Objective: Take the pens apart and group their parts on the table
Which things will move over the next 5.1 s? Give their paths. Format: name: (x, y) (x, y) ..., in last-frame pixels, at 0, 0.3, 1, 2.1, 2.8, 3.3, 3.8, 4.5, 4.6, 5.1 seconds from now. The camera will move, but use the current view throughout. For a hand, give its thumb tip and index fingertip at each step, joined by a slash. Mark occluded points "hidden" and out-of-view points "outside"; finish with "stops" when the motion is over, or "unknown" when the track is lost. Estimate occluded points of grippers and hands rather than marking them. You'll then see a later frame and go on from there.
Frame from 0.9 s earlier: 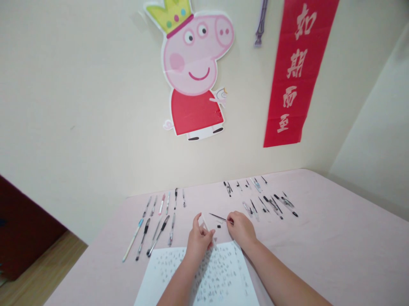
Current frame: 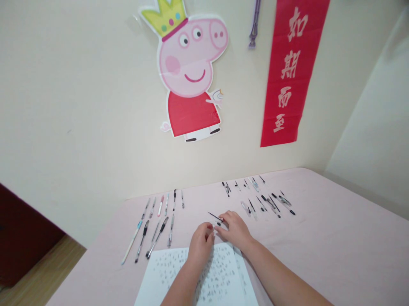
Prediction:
black ink refill: (217, 218) (216, 219) hidden hidden (220, 188) stops
small black pen piece: (219, 224) (217, 226) hidden hidden (217, 192) stops
clear pen with gray grip: (183, 200) (183, 200) (183, 200) (183, 200) (183, 200) (183, 200) (183, 198) (187, 205) (190, 206) (217, 222)
left hand: (212, 234)/(213, 229) (212, 234)/(214, 232) (212, 235)/(213, 237) (212, 234)/(214, 236) (212, 232)/(214, 233) (193, 208)/(193, 202) (188, 208)/(186, 208) (186, 212)/(188, 213) (190, 213)/(192, 214) (212, 236)/(211, 232)
right hand: (217, 227)/(219, 220) (218, 231)/(217, 220) (216, 212)/(209, 204) (217, 193)/(213, 187) unknown

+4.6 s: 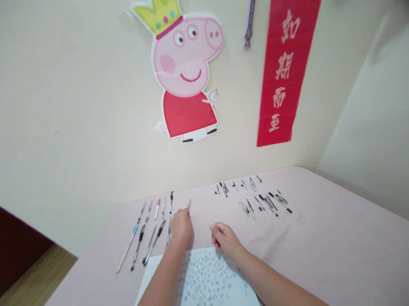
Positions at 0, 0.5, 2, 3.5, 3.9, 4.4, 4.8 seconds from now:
clear pen with gray grip: (189, 208) (217, 225) (210, 230) stops
left hand: (188, 216)/(190, 217) (211, 238)/(210, 235) (207, 235)/(210, 237) stops
right hand: (209, 226)/(214, 238) (219, 214)/(220, 221) (216, 219)/(217, 223) (215, 219)/(216, 220) (215, 219)/(217, 221) (214, 221)/(215, 221) (213, 222)/(214, 223)

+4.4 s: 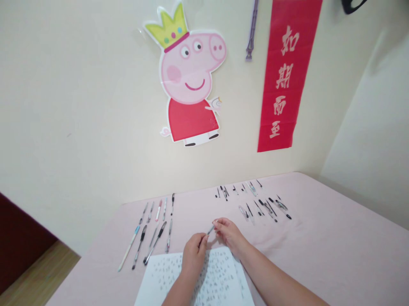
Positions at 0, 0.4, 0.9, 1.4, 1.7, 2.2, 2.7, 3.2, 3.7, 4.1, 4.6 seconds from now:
clear pen tip section: hidden hidden hidden hidden hidden hidden (216, 222) (217, 220) (219, 218) (224, 214) (220, 223)
left hand: (206, 236)/(209, 239) (207, 237)/(210, 238) (207, 237)/(211, 239) (206, 238)/(209, 240) (205, 238)/(208, 240) (205, 238)/(208, 240) (204, 238)/(207, 239) (205, 239)/(207, 231) stops
right hand: (213, 223)/(215, 224) (212, 225)/(214, 226) (213, 226)/(214, 225) (215, 222)/(214, 224) (216, 222)/(214, 221) (215, 222)/(215, 224) (219, 218)/(218, 218) (219, 218)/(217, 217) (222, 216)/(220, 214) (228, 211)/(226, 210) (219, 225)/(218, 223)

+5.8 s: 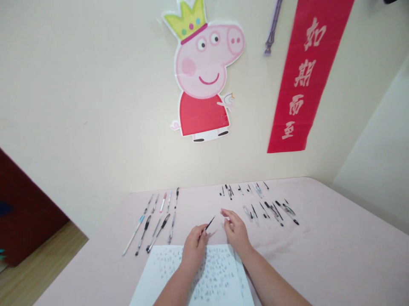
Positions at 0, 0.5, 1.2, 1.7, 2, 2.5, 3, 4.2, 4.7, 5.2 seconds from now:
clear pen with gray grip: (204, 231) (202, 229) (202, 229) (200, 233) (201, 232) (201, 232) (204, 232) (196, 224) (195, 225) (200, 227)
black ink refill: (209, 224) (207, 221) (208, 222) (226, 210) (231, 212) (226, 221) (220, 223) (216, 227) (220, 225) (221, 225)
left hand: (205, 232)/(209, 226) (203, 230)/(206, 224) (205, 231)/(206, 224) (206, 231)/(206, 228) (205, 232)/(204, 227) (206, 232)/(206, 222) (209, 235)/(208, 222) (200, 225)/(196, 215) (198, 223)/(194, 215) (205, 228)/(202, 219)
right hand: (226, 221)/(219, 212) (217, 232)/(214, 237) (214, 235)/(203, 223) (228, 217)/(225, 209) (232, 217)/(229, 211) (229, 224)/(225, 222) (219, 224)/(215, 221) (213, 229)/(211, 228) (219, 226)/(215, 226) (220, 226)/(216, 226)

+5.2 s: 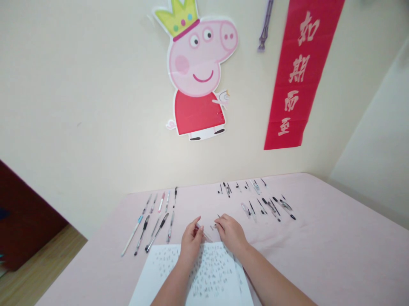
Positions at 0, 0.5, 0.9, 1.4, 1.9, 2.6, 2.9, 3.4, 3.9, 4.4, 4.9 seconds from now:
clear pen with gray grip: (198, 225) (205, 223) (209, 222) (210, 224) (215, 223) hidden hidden hidden hidden hidden (234, 211)
black ink refill: (219, 223) (220, 222) (222, 221) (222, 220) (220, 220) hidden hidden hidden hidden hidden (238, 209)
right hand: (218, 224)/(214, 224) (222, 223)/(217, 222) (221, 224)/(219, 225) (226, 222)/(224, 220) (215, 230)/(214, 217) (220, 229)/(213, 217) (229, 219)/(223, 209) (233, 213)/(227, 205) (233, 213)/(226, 206) (230, 214)/(224, 207) (204, 242)/(201, 228)

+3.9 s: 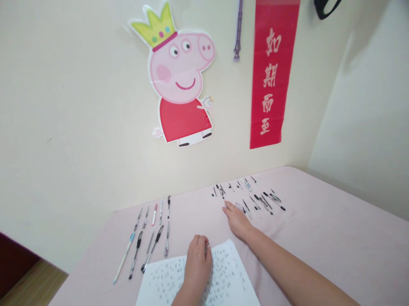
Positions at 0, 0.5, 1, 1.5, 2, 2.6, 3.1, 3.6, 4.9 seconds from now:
clear pen with gray grip: (167, 240) (167, 240) (167, 240) (167, 240) (173, 233) (179, 227) (205, 227) (207, 231) (210, 230)
left hand: (206, 248)/(210, 248) (206, 248)/(210, 248) (200, 242)/(203, 240) (199, 241)/(203, 241) (172, 234)/(174, 232) (177, 229)/(181, 222) (203, 234)/(207, 226) (207, 234)/(209, 231) (209, 234)/(211, 234)
right hand: (229, 214)/(222, 209) (226, 216)/(220, 210) (204, 250)/(199, 235) (208, 247)/(201, 238) (209, 249)/(201, 239) (210, 250)/(201, 240) (211, 228)/(209, 224) (212, 225)/(213, 230) (214, 222)/(215, 226)

